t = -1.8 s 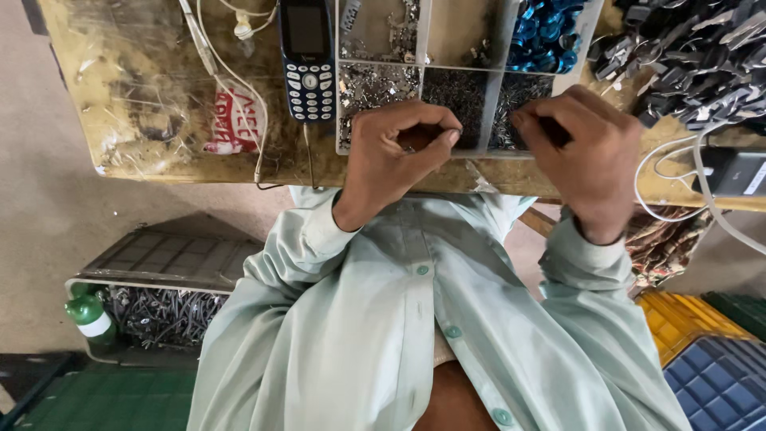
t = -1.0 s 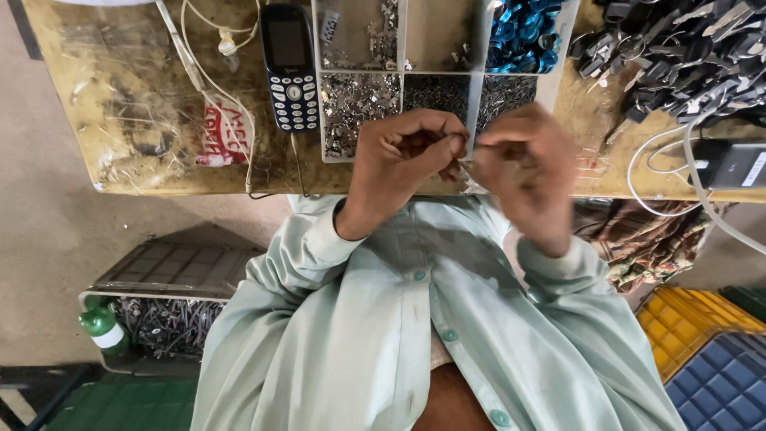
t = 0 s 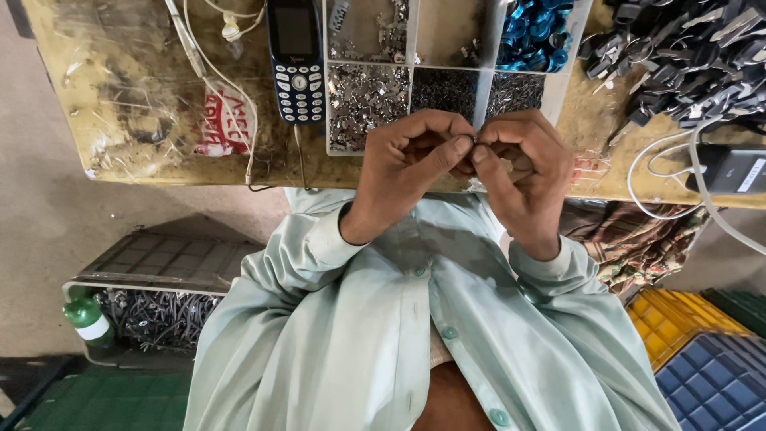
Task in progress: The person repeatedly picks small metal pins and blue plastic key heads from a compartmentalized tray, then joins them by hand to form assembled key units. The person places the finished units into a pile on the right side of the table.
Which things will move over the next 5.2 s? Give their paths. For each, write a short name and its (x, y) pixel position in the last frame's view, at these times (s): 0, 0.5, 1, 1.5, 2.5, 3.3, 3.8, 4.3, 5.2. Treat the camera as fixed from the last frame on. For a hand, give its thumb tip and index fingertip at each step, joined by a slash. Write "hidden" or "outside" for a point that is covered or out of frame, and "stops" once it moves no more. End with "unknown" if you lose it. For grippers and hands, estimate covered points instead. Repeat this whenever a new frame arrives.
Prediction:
small metal lock cylinder: (472, 146) (470, 145) (472, 146) (450, 147) (454, 123) (455, 135) (463, 136) (470, 136) (477, 157)
shiny blue cap: hidden hidden hidden hidden hidden hidden hidden (500, 125) (482, 157)
left hand: (458, 144)/(469, 132) (455, 141)/(466, 131) (460, 144)/(466, 140) (442, 149)/(451, 140) (438, 138)/(439, 140) (446, 137)/(441, 133) (466, 165)/(467, 156) (455, 162)/(470, 141) (474, 159)/(493, 135)
right hand: (481, 147)/(486, 138) (477, 147)/(485, 138) (478, 142)/(498, 133) (458, 150)/(455, 138) (461, 128)/(455, 95) (477, 132)/(464, 121) (522, 20)/(528, 13) (521, 119)/(508, 103) (495, 145)/(499, 122)

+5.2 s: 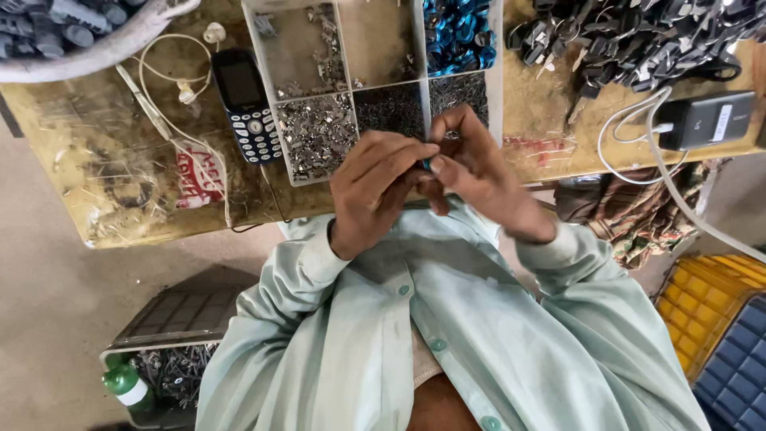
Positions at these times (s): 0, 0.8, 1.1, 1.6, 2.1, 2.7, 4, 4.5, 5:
small metal lock cylinder: (421, 165) (410, 144) (406, 146) (419, 156) hidden hidden hidden hidden hidden
shiny blue cap: (426, 164) (423, 143) (419, 145) (427, 154) hidden hidden hidden hidden hidden
black-headed keys on a ring: hidden (564, 81) (571, 64) (468, 154) (465, 155) (552, 44) (527, 36) stops
left hand: (421, 167)/(427, 143) (424, 148)/(420, 125) (419, 151)/(420, 125) (421, 166)/(424, 139) (438, 179)/(446, 138) (348, 158)/(338, 144) (402, 154)/(403, 131) (401, 153)/(402, 134) (397, 158)/(397, 150)
right hand: (437, 150)/(435, 129) (560, 75)/(565, 58) (579, 67)/(588, 62) (479, 145)/(465, 114) (474, 166)/(465, 118) (540, 88)/(572, 44) (424, 147)/(416, 150) (421, 151)/(419, 145) (457, 126)/(463, 115)

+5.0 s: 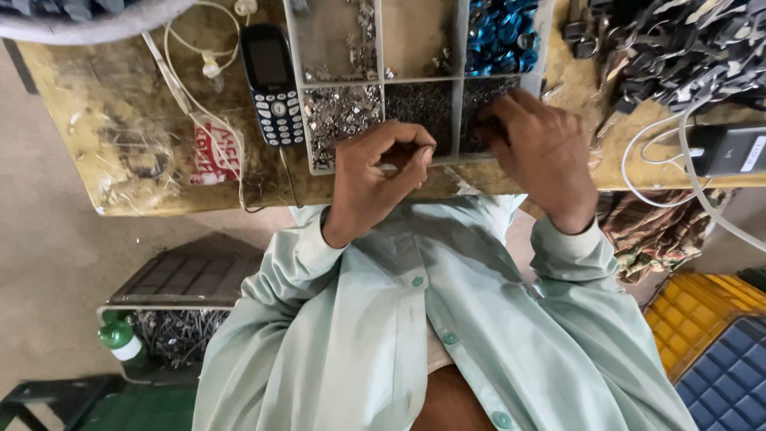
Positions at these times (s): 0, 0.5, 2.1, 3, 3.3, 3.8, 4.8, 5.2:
small metal lock cylinder: hidden hidden (430, 174) (398, 153) (414, 138) (453, 141) (441, 148) (452, 145)
left hand: (427, 151)/(428, 142) (442, 158)/(443, 150) (423, 172)/(438, 168) (394, 152)/(400, 149) (405, 139)/(411, 141) (438, 145)/(434, 147) (438, 144)/(435, 141) (448, 164)/(451, 153)
right hand: (492, 124)/(500, 113) (485, 139)/(490, 133) (442, 181)/(448, 164) (341, 45)/(344, 30) (430, 137)/(424, 100) (454, 142)/(453, 120) (449, 155)/(453, 132) (505, 55)/(520, 41)

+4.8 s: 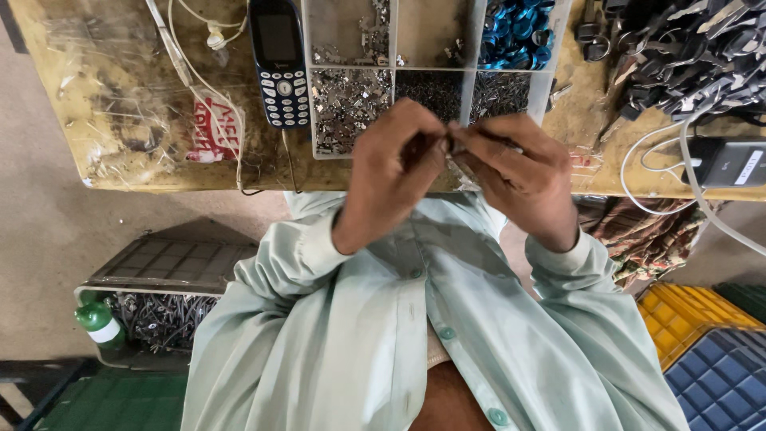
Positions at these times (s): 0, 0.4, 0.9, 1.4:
small metal lock cylinder: (449, 144) (460, 142) (474, 139) (467, 144)
shiny blue cap: hidden hidden (493, 135) (475, 143)
left hand: (446, 140)/(444, 136) (455, 161)/(461, 149) (457, 160)/(462, 154) (452, 168)/(460, 157)
right hand: (455, 152)/(462, 128) (519, 52)/(536, 37) (510, 143)/(492, 121) (484, 145)/(492, 138)

